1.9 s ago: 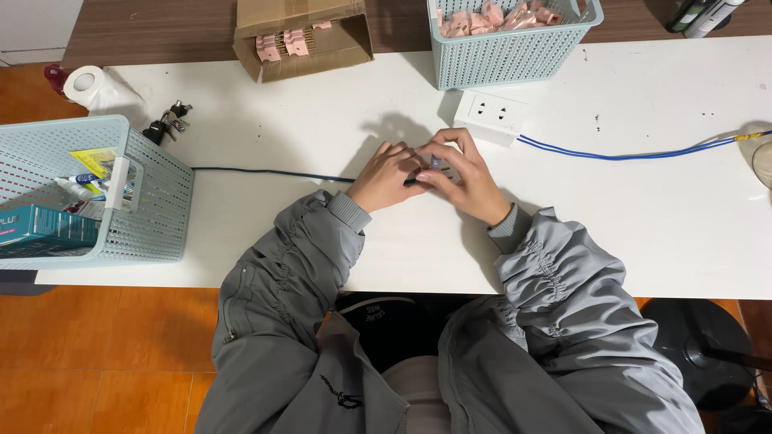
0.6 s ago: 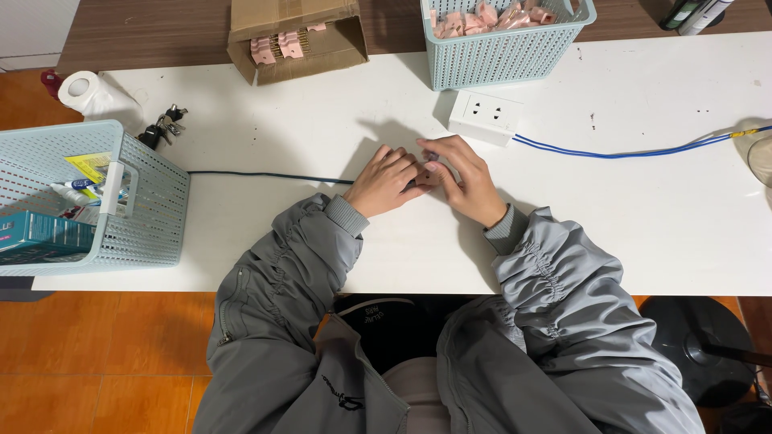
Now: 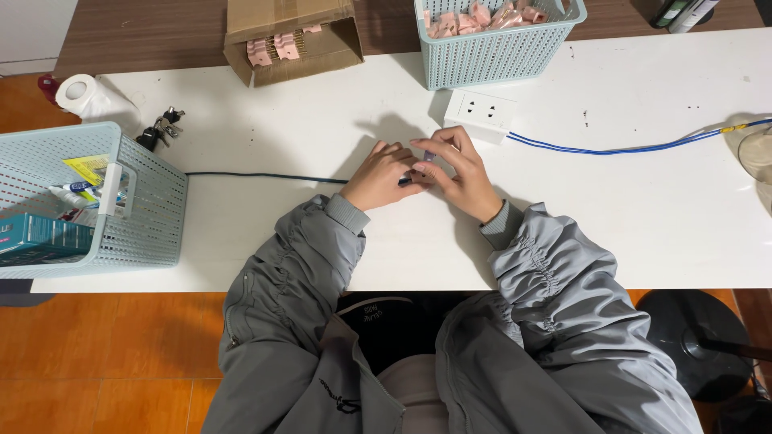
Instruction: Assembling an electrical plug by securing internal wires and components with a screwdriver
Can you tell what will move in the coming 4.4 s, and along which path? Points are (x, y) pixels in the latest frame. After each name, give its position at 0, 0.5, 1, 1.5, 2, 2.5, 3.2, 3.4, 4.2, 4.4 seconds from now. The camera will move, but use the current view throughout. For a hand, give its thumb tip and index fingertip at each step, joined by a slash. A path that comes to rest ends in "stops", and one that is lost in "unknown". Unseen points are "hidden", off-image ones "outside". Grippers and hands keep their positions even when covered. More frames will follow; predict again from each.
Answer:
small clear-handled screwdriver: (429, 156) (428, 152) (432, 149) (431, 151) (430, 155) (429, 153) (429, 154) (443, 140) (530, 113) (532, 105)
white socket box with blue wires: (479, 116) (479, 116) (479, 116) (479, 116) (479, 116) (479, 116) (479, 116) (479, 116) (486, 105) (484, 101)
left hand: (427, 189)/(414, 178) (426, 188)/(416, 172) (426, 191)/(417, 172) (427, 190)/(416, 171) (427, 189)/(416, 172) (426, 189)/(417, 172) (427, 188)/(415, 173) (427, 188)/(418, 171) (425, 186)/(429, 165) (424, 180)/(428, 164)
right hand: (420, 162)/(415, 137) (424, 160)/(420, 134) (431, 155)/(423, 132) (424, 158)/(421, 131) (422, 159)/(419, 137) (424, 158)/(420, 134) (422, 160)/(419, 135) (445, 145)/(443, 115) (513, 115)/(522, 94) (506, 112)/(529, 77)

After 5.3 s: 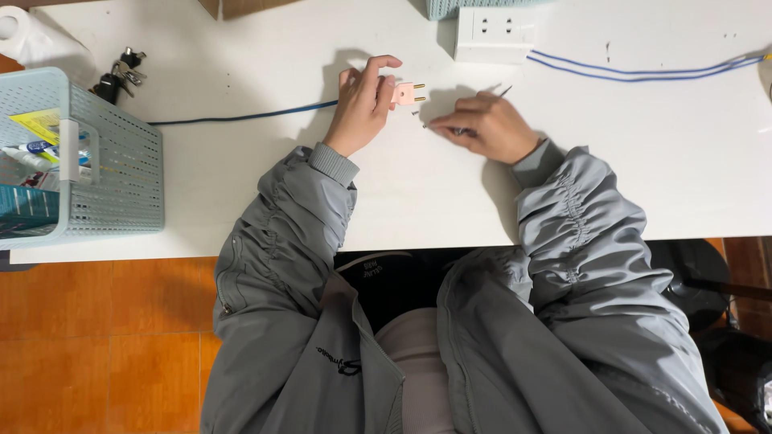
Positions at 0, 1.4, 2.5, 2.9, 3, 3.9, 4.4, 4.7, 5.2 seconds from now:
small clear-handled screwdriver: (480, 113) (465, 101) (467, 110) (481, 103) (496, 96) (493, 90) (482, 69) (484, 93) (480, 95)
pink plug base with brass prongs: (408, 94) (417, 114) (421, 133) (420, 135) (422, 131) stops
pink plug cover: (403, 92) (414, 112) (419, 130) (431, 117) (446, 104) stops
dark blue cable: (251, 116) (255, 126) stops
tiny pink cable clamp: hidden hidden hidden hidden hidden (419, 117) (381, 97) (381, 95) hidden
left hand: (389, 80)/(399, 69) (404, 99)/(413, 89) (412, 141)/(418, 107) (414, 145)/(417, 99) (421, 144)/(422, 105) (419, 130)/(419, 113) (382, 106)/(382, 92) (386, 108)/(383, 80) (423, 141)/(422, 126)
right hand: (437, 134)/(430, 128) (417, 127)/(421, 98) (422, 146)/(425, 120) (433, 135)/(433, 107) (447, 119)/(450, 93) (469, 106)/(458, 77) (478, 71)/(469, 56) (440, 110)/(449, 93) (439, 109)/(447, 96)

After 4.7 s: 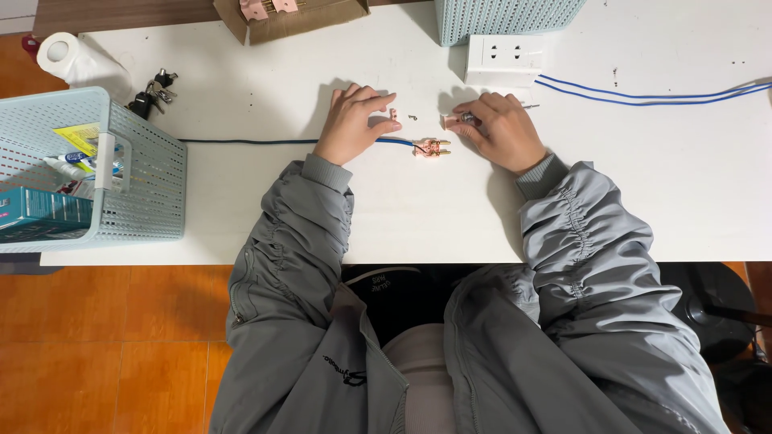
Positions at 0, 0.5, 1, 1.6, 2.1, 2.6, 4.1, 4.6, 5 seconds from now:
small clear-handled screwdriver: (492, 113) (489, 115) (472, 129) stops
left hand: (398, 126)/(395, 99) (432, 157)/(431, 143) (425, 158)/(422, 152) stops
right hand: (449, 128)/(459, 112) (448, 128)/(456, 115) (432, 151)/(442, 140) stops

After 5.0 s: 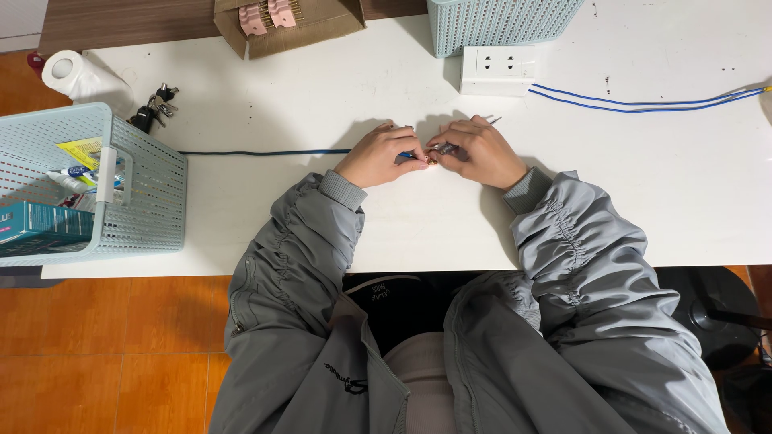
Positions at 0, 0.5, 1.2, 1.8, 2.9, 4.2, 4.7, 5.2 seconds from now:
left hand: (422, 164)/(418, 160) (421, 165)/(417, 162) (422, 164)/(418, 161) (423, 167)/(419, 160) (423, 166)/(423, 151) (420, 150)/(422, 145) (419, 151)/(424, 145) (390, 137)/(399, 131)

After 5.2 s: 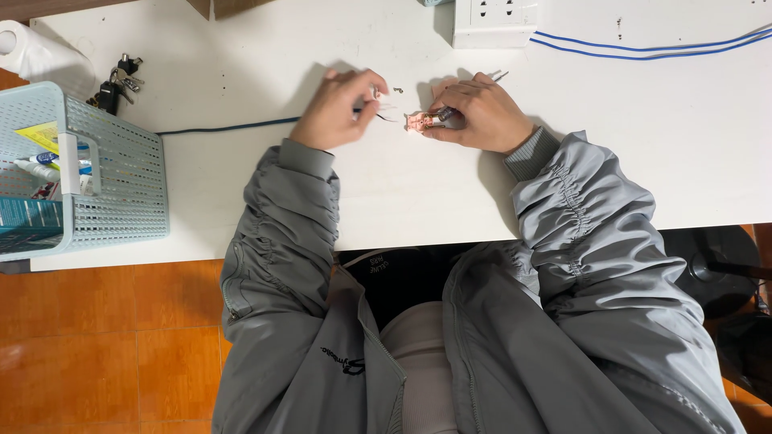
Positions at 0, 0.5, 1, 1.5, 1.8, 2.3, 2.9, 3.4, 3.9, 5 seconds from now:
small clear-handled screwdriver: (466, 100) (470, 81) (474, 59) (457, 75) (453, 76) (446, 79) (438, 92) (433, 97) (434, 95) (466, 72)
tiny pink cable clamp: (376, 92) (378, 90) (420, 113) hidden hidden hidden hidden hidden hidden hidden
left hand: (376, 102)/(385, 96) (382, 102)/(381, 91) (425, 128)/(423, 111) (430, 132)/(427, 118) (431, 135)/(423, 120) stops
right hand: (428, 134)/(435, 114) (453, 91)/(438, 69) (457, 65)/(462, 39) (454, 78)/(465, 33) (455, 79)/(459, 39) (448, 83)/(449, 47) (440, 97)/(436, 62) (424, 105)/(422, 78) (435, 97)/(420, 72) (454, 78)/(454, 52)

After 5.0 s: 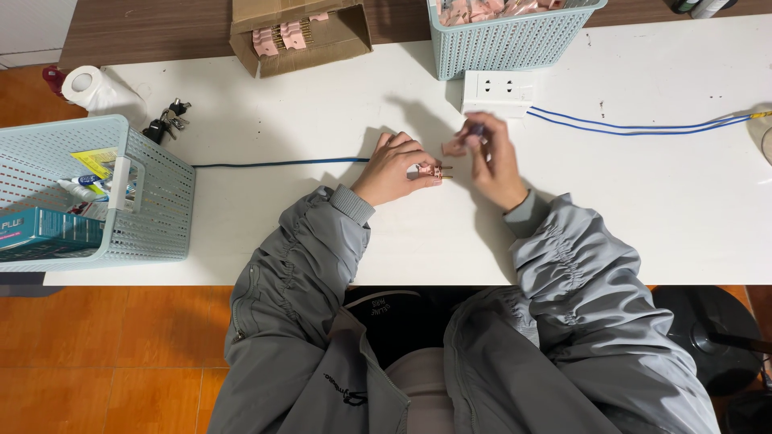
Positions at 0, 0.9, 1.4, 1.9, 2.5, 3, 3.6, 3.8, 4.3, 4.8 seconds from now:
small clear-handled screwdriver: (476, 131) (493, 137) (472, 154) (473, 155) (473, 155) (469, 156) (475, 150) (472, 150) (470, 146) (442, 138)
pink plug base with brass prongs: (432, 171) (434, 172) (432, 173) (432, 174) (431, 173) (435, 173) (433, 160) (434, 158) (408, 115) (387, 95)
pink plug cover: (452, 148) (453, 140) (431, 171) (431, 171) (430, 171) (434, 171) (432, 159) (432, 156) (405, 115) (385, 97)
left hand: (439, 183)/(432, 168) (409, 147)/(402, 149) (416, 152)/(415, 148) (416, 151)/(414, 149) (413, 151)/(410, 150) (437, 169)/(432, 164) (432, 160)/(434, 146) (431, 158)/(440, 143) (405, 126)/(405, 109) (388, 108)/(386, 98)
right hand: (466, 136)/(467, 115) (454, 151)/(463, 134) (438, 182)/(441, 161) (436, 184)/(442, 161) (436, 184)/(443, 161) (435, 181)/(441, 162) (434, 171)/(438, 149) (433, 170)/(441, 149) (434, 155)/(440, 128) (408, 146)/(412, 142)

